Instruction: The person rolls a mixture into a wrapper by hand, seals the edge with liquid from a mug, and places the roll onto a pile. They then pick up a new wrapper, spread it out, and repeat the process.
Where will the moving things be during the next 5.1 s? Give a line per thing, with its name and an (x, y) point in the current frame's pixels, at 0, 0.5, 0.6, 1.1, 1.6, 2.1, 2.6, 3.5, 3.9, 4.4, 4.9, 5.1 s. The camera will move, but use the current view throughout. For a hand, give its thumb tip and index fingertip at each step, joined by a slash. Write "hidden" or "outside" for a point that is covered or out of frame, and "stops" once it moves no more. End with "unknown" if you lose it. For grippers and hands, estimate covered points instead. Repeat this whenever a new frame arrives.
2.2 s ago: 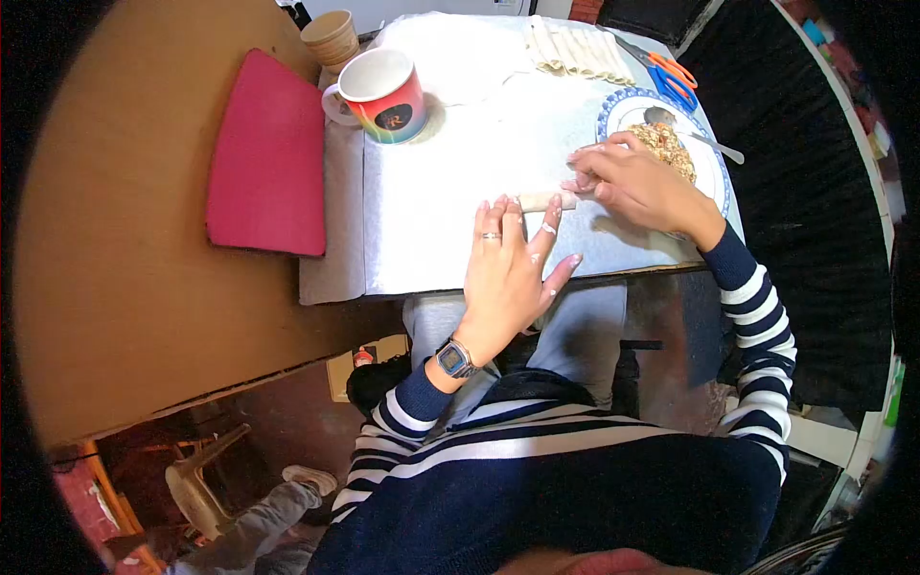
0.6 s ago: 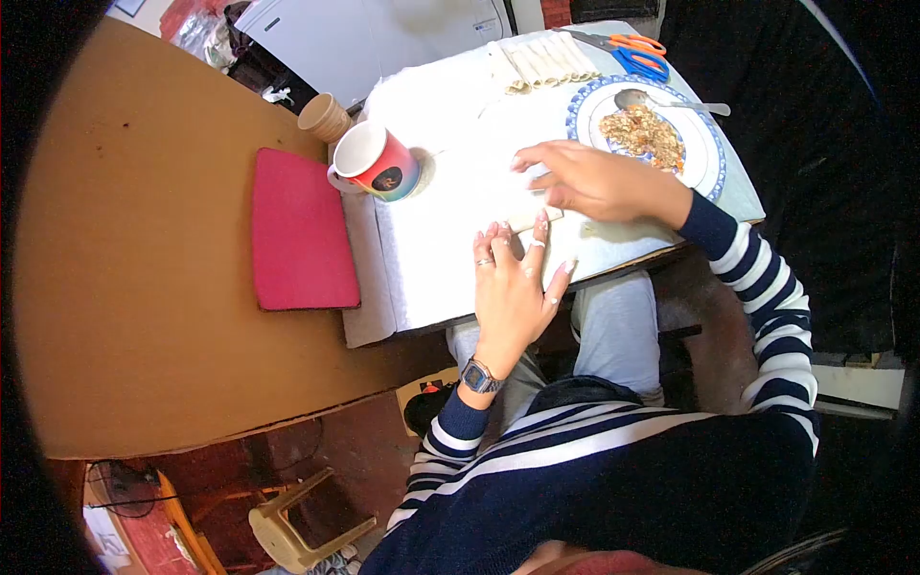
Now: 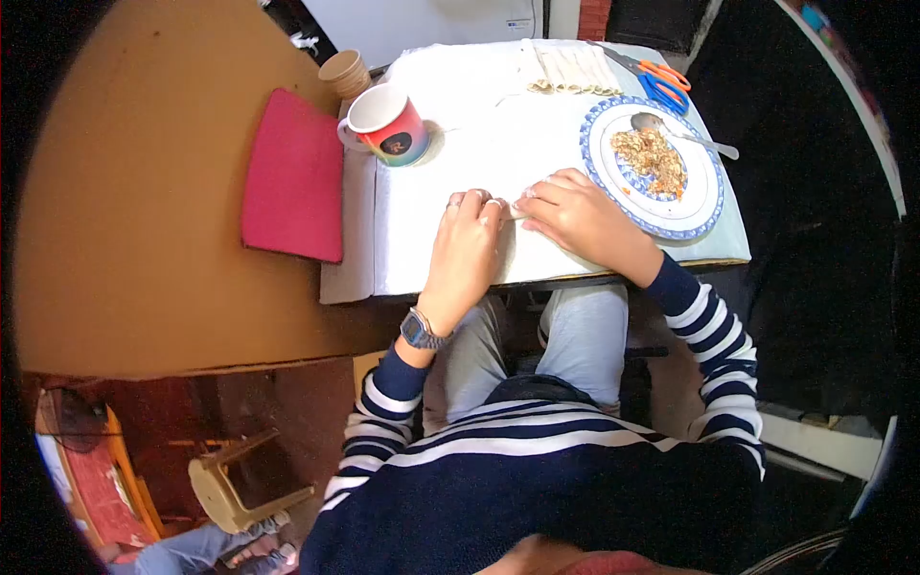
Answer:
rolled spring roll: (513, 211) (505, 214) (505, 214) (500, 209) (501, 206) (489, 206) (495, 211) (494, 201) stops
left hand: (496, 224)/(500, 207) (489, 223)/(489, 211) (489, 223)/(489, 213) (482, 213)/(482, 203) (479, 204)/(473, 196) (480, 198)/(470, 192) (489, 213)/(482, 203) (483, 204)/(478, 192) (484, 206)/(476, 198) (486, 198)/(478, 188) (481, 194)/(477, 175) (481, 194)/(477, 171)
right hand: (532, 224)/(528, 207) (523, 221)/(524, 205) (522, 223)/(523, 206) (524, 208)/(521, 194) (520, 197)/(523, 190) (514, 214)/(505, 202) (510, 205)/(506, 196) (512, 198)/(507, 187) (510, 200)/(506, 186) (511, 193)/(507, 176) stops

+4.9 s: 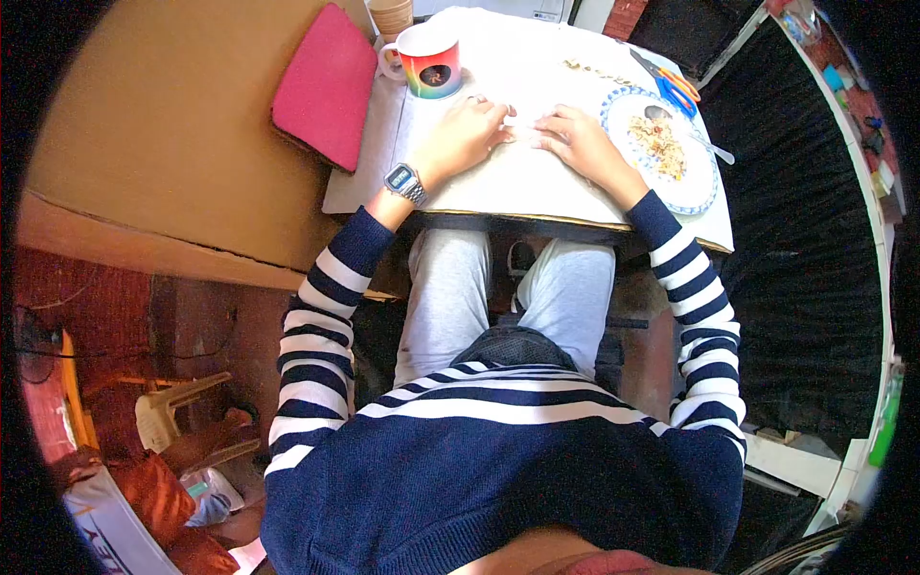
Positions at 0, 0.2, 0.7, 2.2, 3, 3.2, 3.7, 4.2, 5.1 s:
rolled spring roll: (523, 137) (523, 137) (519, 149) (526, 68) (520, 61) (527, 107) (525, 113) (522, 96) (514, 63)
left hand: (509, 133)/(509, 116) (509, 133)/(511, 111) (498, 151)/(506, 135) (508, 47)/(518, 45) (511, 44)/(529, 45) (509, 54)/(526, 58) (518, 53)/(539, 58) (517, 51)/(543, 56) (504, 50)/(530, 44)
right hand: (541, 142)/(539, 128) (540, 140)/(538, 126) (545, 153)/(535, 137) (536, 77)/(541, 59) (496, 43)/(502, 27) (409, 67)/(424, 51) (411, 97)/(427, 76) (385, 75)/(423, 57) (525, 57)/(524, 43)

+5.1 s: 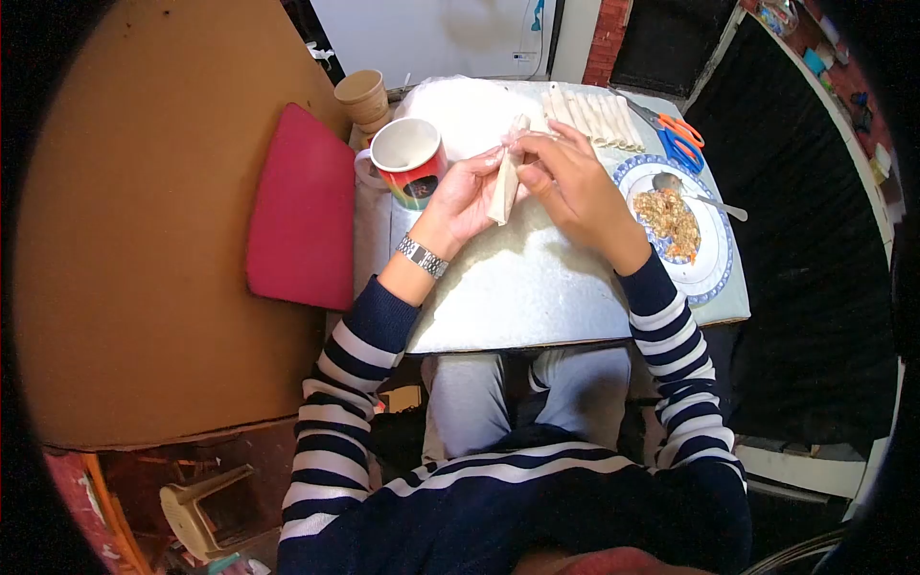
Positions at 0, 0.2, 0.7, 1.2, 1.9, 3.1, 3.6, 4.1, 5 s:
rolled spring roll: (509, 172) (508, 176) (502, 170) (508, 173) (498, 164) (485, 150) (484, 146) (484, 146) (502, 154)
left hand: (495, 150)/(524, 137) (499, 153)/(526, 143) (492, 146)/(523, 139) (498, 152)/(529, 143) (486, 143)/(521, 123) (466, 126)/(488, 105) (468, 128)/(488, 103) (468, 127)/(489, 101) (489, 140)/(501, 117)
right hand: (522, 176)/(519, 149) (524, 169)/(526, 136) (529, 184)/(525, 157) (533, 164)/(536, 127) (504, 217)/(501, 175) (514, 226)/(516, 196) (497, 257)/(495, 224) (506, 246)/(518, 213) (472, 229)/(507, 152)

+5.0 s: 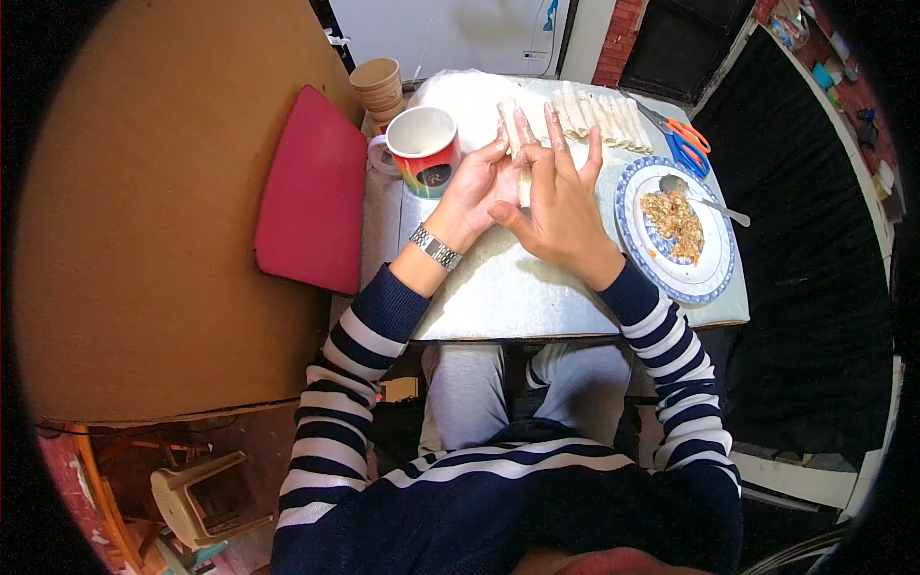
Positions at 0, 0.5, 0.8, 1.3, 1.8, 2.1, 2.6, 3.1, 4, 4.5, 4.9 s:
rolled spring roll: (516, 147) (516, 147) (524, 151) (527, 165) (527, 166) (525, 161) (528, 167) (524, 162) (503, 140) (489, 135) (489, 130)
left hand: (505, 133)/(516, 111) (505, 132)/(520, 118) (513, 136)/(532, 123) (522, 146)/(534, 130) (517, 141)/(533, 129) (516, 136)/(530, 129) (520, 144)/(535, 130) (511, 139)/(528, 124) (486, 123)/(507, 121) (473, 113)/(491, 107) (472, 114)/(489, 106)
right hand: (487, 216)/(523, 144) (480, 216)/(521, 135) (502, 188)/(535, 142) (491, 200)/(525, 147) (494, 201)/(525, 154) (497, 196)/(530, 153) (495, 198)/(527, 159) (492, 206)/(523, 159) (483, 237)/(511, 175) (478, 241)/(509, 177) (474, 246)/(495, 171)

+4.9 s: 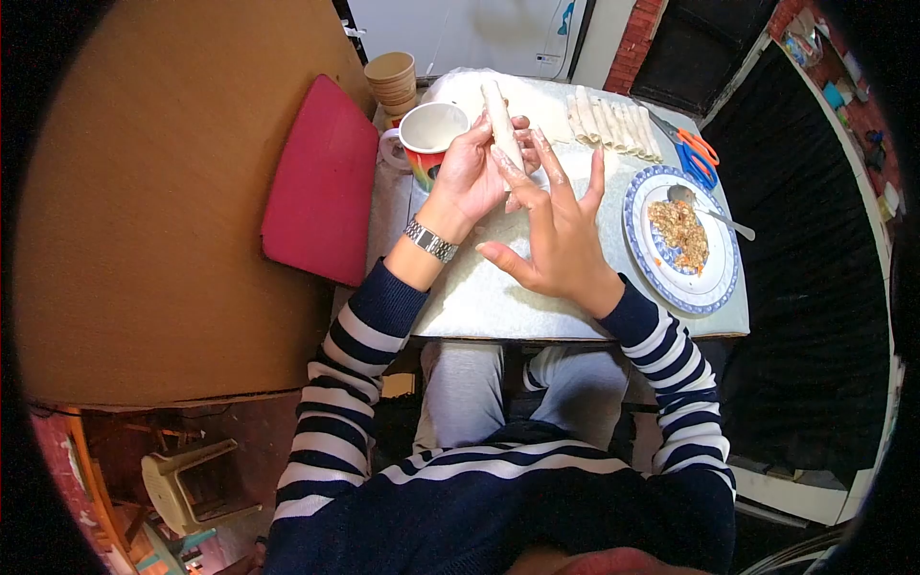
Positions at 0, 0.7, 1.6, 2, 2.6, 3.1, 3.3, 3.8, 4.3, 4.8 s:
rolled spring roll: (503, 129) (501, 131) (507, 131) (508, 133) (510, 135) (512, 136) (518, 140) (531, 146) (543, 151) (543, 164)
rainbow-colored mug: (434, 144) (434, 144) (434, 144) (434, 144) (434, 144) (434, 144) (434, 144) (434, 144) (440, 151) (451, 159)
left hand: (488, 113)/(505, 106) (480, 105)/(505, 101) (485, 112)/(513, 114) (485, 111)/(513, 112) (485, 109)/(516, 113) (487, 111)/(521, 113) (495, 118)/(526, 119) (524, 140)/(557, 147) stops
right hand: (484, 244)/(510, 170) (492, 230)/(526, 191) (477, 252)/(508, 209) (476, 259)/(506, 213) (485, 243)/(522, 194) (492, 239)/(529, 187) (502, 240)/(533, 193) (400, 173)/(414, 138) (411, 187)/(446, 166) (424, 197)/(454, 182)

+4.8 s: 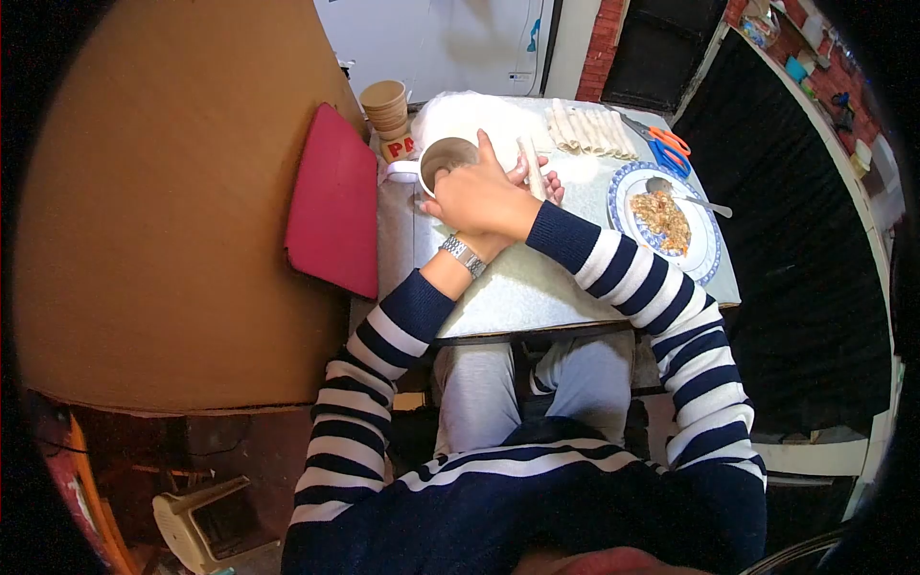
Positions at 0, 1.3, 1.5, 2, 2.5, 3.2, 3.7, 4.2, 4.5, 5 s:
rolled spring roll: (533, 171) (520, 155) (519, 155) (514, 158) (514, 157) (509, 155) (501, 157) (499, 155) (499, 151) (507, 151)
left hand: (515, 157)/(546, 160) (496, 153)/(535, 150) (492, 150)/(530, 148) (495, 138)/(524, 133) (493, 135)/(527, 132) (494, 135)/(522, 129) (479, 140)/(502, 134) (482, 141)/(501, 136) (479, 137)/(502, 132) (489, 135)/(514, 132)
right hand: (430, 210)/(455, 195) (427, 182)/(431, 152) (425, 185)/(427, 153) (552, 189)/(543, 171) (546, 190)/(539, 167) (525, 231)/(532, 179) (514, 242)/(525, 200) (507, 240)/(525, 191) (509, 242)/(523, 194) (507, 233)/(530, 190)

